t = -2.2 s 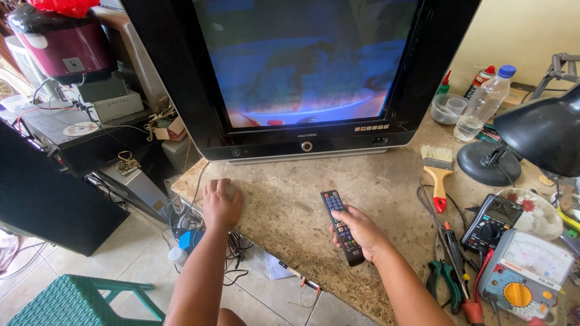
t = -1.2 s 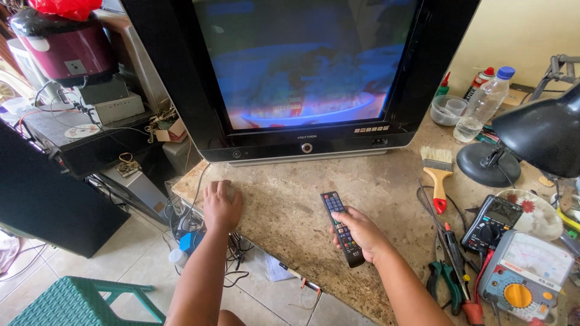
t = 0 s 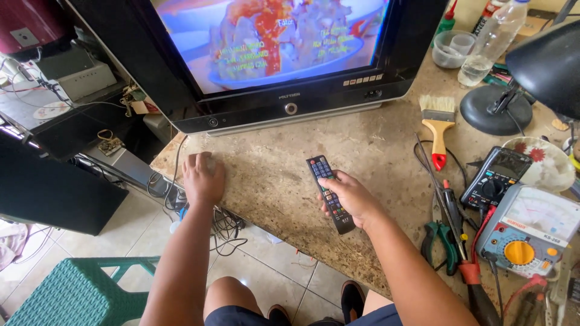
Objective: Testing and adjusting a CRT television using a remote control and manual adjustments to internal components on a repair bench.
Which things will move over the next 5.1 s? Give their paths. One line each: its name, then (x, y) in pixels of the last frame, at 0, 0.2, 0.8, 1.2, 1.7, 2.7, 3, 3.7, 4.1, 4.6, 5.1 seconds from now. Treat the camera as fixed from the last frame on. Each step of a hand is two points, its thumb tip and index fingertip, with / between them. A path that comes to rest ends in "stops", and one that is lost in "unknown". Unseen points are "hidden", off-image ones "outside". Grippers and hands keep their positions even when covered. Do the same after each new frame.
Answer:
black TV remote control: (330, 194) (332, 193) (340, 207) (342, 212) (342, 212) (343, 213) (345, 215) (356, 209) (357, 201) (357, 203) (354, 209)
right hand: (320, 181)/(320, 181) (319, 176)/(320, 180) (321, 175)/(323, 187) (319, 183)/(319, 193) (319, 180)/(321, 192) (319, 180)/(322, 194) (322, 186)/(320, 196) (334, 179)/(333, 194) (336, 175)/(338, 191) (336, 176)/(337, 191) (332, 179)/(329, 193)

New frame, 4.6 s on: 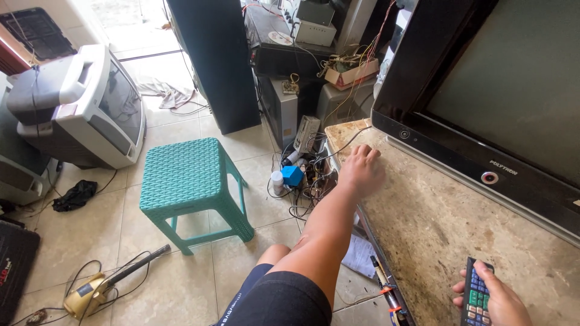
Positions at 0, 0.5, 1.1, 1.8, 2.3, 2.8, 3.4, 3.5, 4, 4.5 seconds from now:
right hand: (477, 262)/(461, 274) (475, 262)/(456, 269) (467, 261)/(457, 268) (467, 260)/(455, 265) (467, 260)/(454, 266) (467, 261)/(454, 268) (475, 258)/(462, 266) (473, 257)/(461, 266) (472, 255)/(464, 258) (466, 267)/(485, 257)

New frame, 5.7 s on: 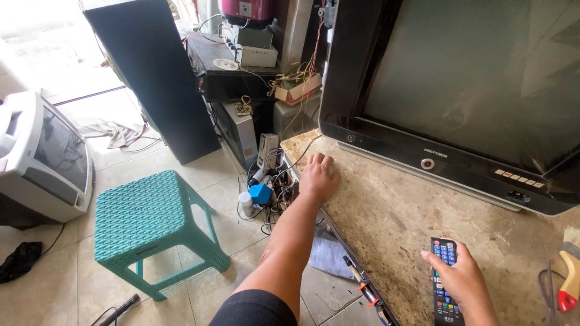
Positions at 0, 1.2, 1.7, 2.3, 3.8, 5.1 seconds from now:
black TV remote control: (446, 284) (442, 285) (441, 285) (439, 284) (440, 257) (434, 261)
right hand: (425, 253)/(438, 250) (423, 254)/(436, 248) (422, 253)/(434, 247) (421, 253)/(437, 244) (443, 237)/(438, 231) (430, 240)/(427, 234)

